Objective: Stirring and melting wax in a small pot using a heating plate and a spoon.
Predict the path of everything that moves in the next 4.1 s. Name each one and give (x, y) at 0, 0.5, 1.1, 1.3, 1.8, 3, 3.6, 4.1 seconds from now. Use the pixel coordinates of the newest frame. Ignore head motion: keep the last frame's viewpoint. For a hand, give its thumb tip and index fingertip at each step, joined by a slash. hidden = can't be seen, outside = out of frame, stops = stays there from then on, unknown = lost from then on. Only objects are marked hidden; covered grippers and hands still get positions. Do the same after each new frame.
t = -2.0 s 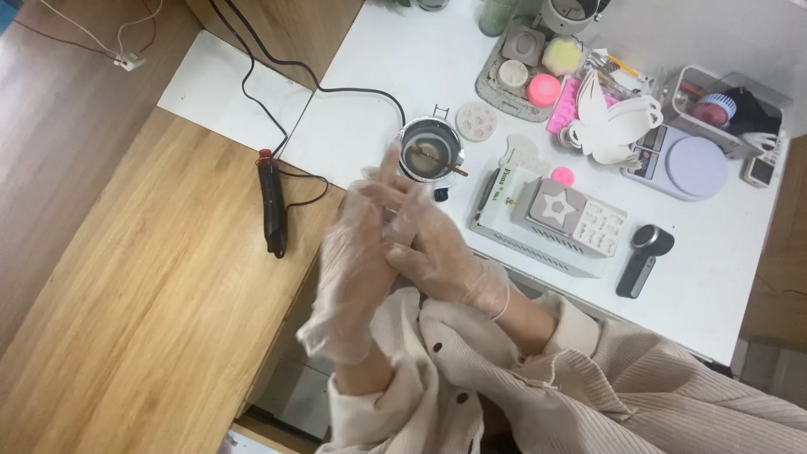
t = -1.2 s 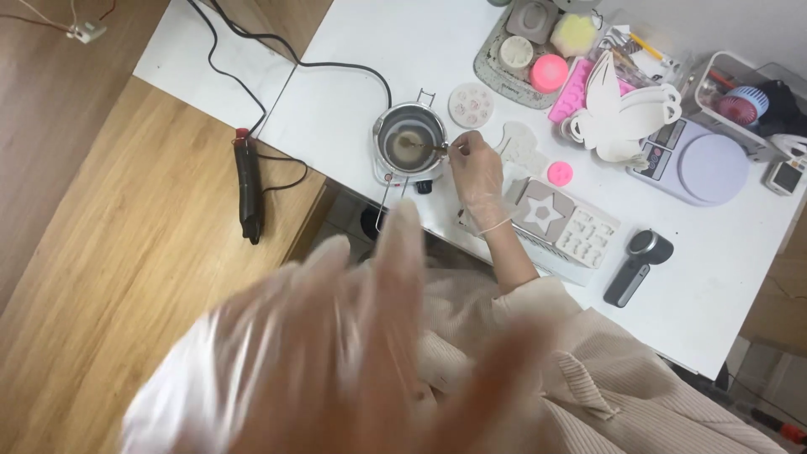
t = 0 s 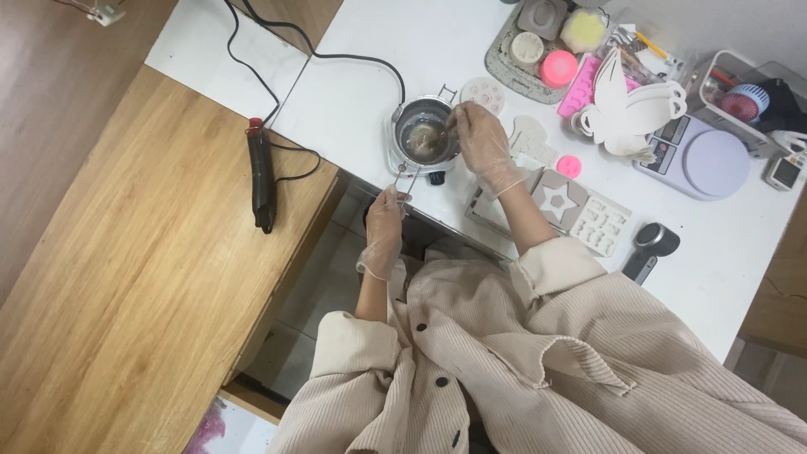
small gold spoon: (448, 127) (438, 125) (457, 124) (449, 134) (441, 140) (434, 145) (449, 126) (449, 129)
right hand: (459, 107)/(454, 124) (447, 115)/(439, 127) (463, 113)/(457, 119) (452, 143)/(448, 132) (446, 148)/(439, 136) (439, 158)/(437, 149) (451, 130)/(451, 127) (454, 128)/(454, 130)

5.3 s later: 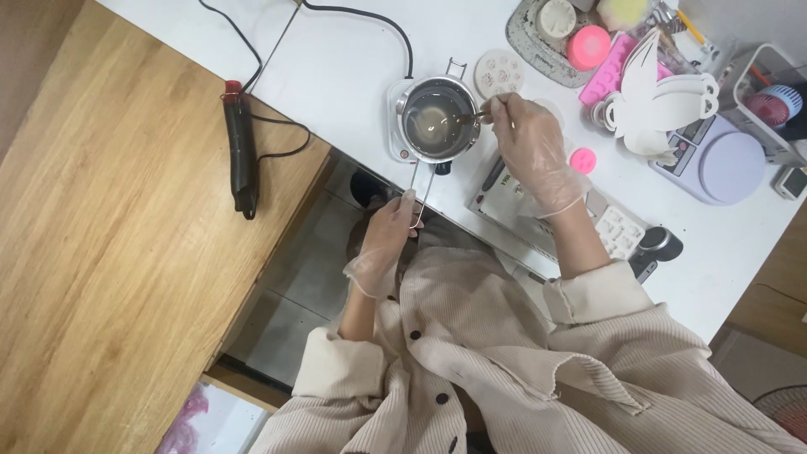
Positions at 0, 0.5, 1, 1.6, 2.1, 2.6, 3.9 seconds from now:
small gold spoon: (482, 116) (465, 127) (461, 141) (442, 149) (435, 133) (430, 108) (469, 115)
left hand: (408, 191)/(419, 207) (413, 188)/(435, 213) (413, 182)/(435, 212) (413, 189)/(433, 217) (412, 189)/(432, 221) (414, 191)/(432, 219) (393, 176)/(410, 193)
right hand: (494, 103)/(494, 111) (469, 124)/(473, 131) (468, 136)/(469, 144) (449, 142)/(449, 153) (445, 118)/(437, 134) (449, 93)/(437, 108) (488, 106)/(478, 115)

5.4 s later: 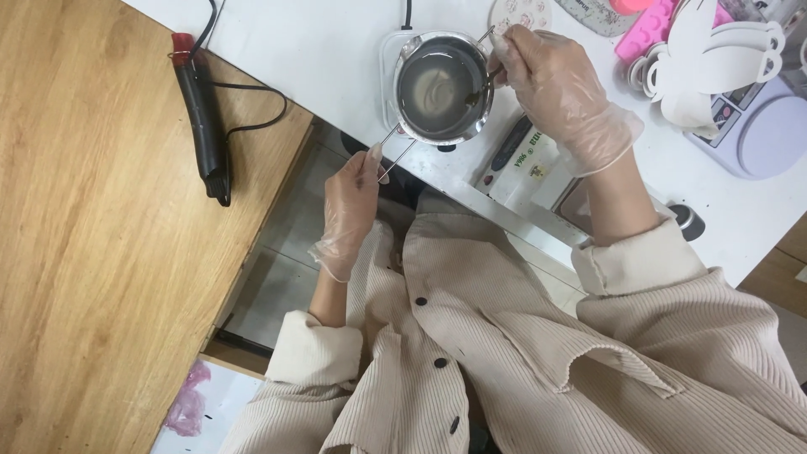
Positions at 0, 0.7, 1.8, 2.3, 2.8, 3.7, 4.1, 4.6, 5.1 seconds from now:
small gold spoon: (493, 74) (487, 85) (485, 98) (465, 98) (464, 94) (458, 74) (464, 81) (495, 90) (490, 78)
right hand: (498, 42)/(504, 57) (506, 41)/(501, 66) (501, 61)/(493, 91) (491, 59)/(479, 88) (488, 53)/(474, 82) (481, 38)/(471, 62) (476, 57)/(474, 74) (513, 52)/(513, 73) (496, 69)/(510, 82)

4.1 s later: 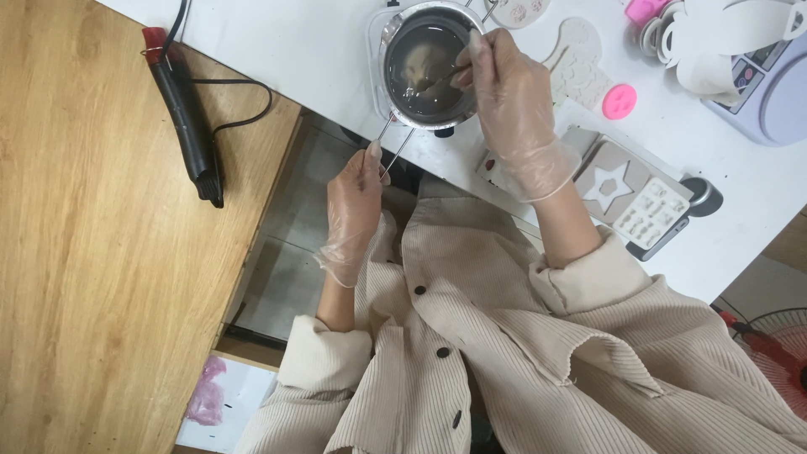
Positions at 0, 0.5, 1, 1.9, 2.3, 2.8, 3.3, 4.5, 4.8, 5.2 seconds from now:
small steel melting pot with wire handle: (432, 67) (439, 68) (435, 65) (432, 64) (434, 64) (432, 60) (411, 54) stops
small gold spoon: (460, 68) (494, 77) (489, 63) (485, 71) (479, 55) (480, 54) (440, 75) (478, 105) (485, 111) (492, 109)
left hand: (377, 145)/(384, 179) (380, 154)/(388, 178) (380, 151)/(386, 182) (384, 157)/(394, 180) (393, 159)/(409, 186) (407, 140)/(429, 151) (421, 140)/(432, 158) (421, 128)/(433, 145) stops
right hand: (473, 41)/(471, 59) (513, 34)/(514, 56) (495, 53)/(511, 67) (488, 64)/(504, 75) (485, 34)/(496, 49) (489, 43)/(484, 47) (473, 63)/(456, 63) (488, 110)/(482, 99) (509, 120)/(498, 103) (508, 115)/(492, 100)

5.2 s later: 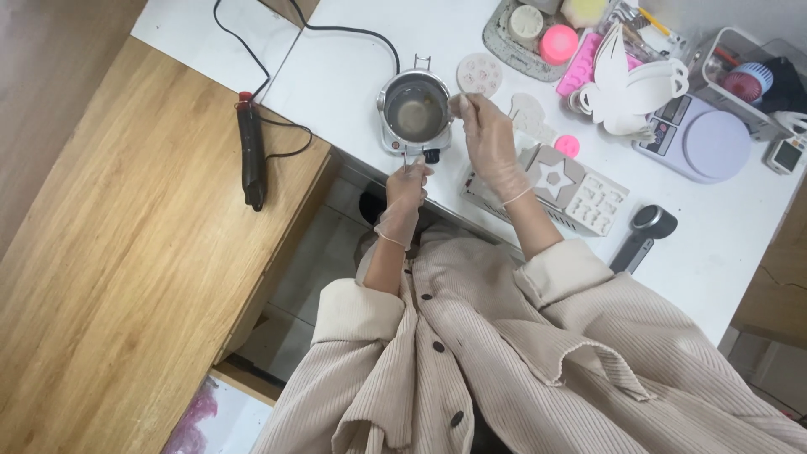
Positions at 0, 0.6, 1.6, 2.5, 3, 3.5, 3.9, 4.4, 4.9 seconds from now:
small gold spoon: (455, 102) (476, 100) (471, 101) (489, 90) (477, 89) (462, 68) (471, 83) (490, 95) (495, 93)
right hand: (463, 100)/(456, 101) (508, 92)/(487, 100) (476, 112)/(469, 104) (502, 74)/(495, 89) (476, 75)/(477, 88) (471, 48)/(472, 61) (482, 61)/(476, 74) (502, 83)/(486, 93) (501, 81)/(489, 97)

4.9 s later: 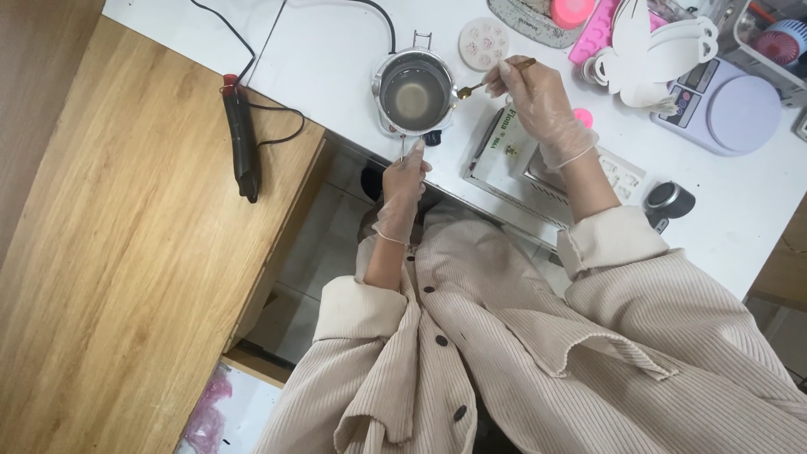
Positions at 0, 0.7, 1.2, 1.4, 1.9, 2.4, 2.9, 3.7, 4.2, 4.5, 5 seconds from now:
small gold spoon: (496, 77) (495, 80) (497, 80) (497, 82) (494, 73) (484, 63) (485, 59) (480, 70) (485, 72) (489, 72) (480, 75)
right hand: (503, 64)/(490, 81) (504, 65)/(491, 82) (508, 62)/(493, 84) (508, 64)/(492, 84) (499, 51)/(489, 75) (486, 40)/(482, 64) (490, 35)/(483, 60) (480, 54)/(479, 72) (489, 53)/(482, 73) (495, 52)/(486, 73) (482, 59)/(478, 79)

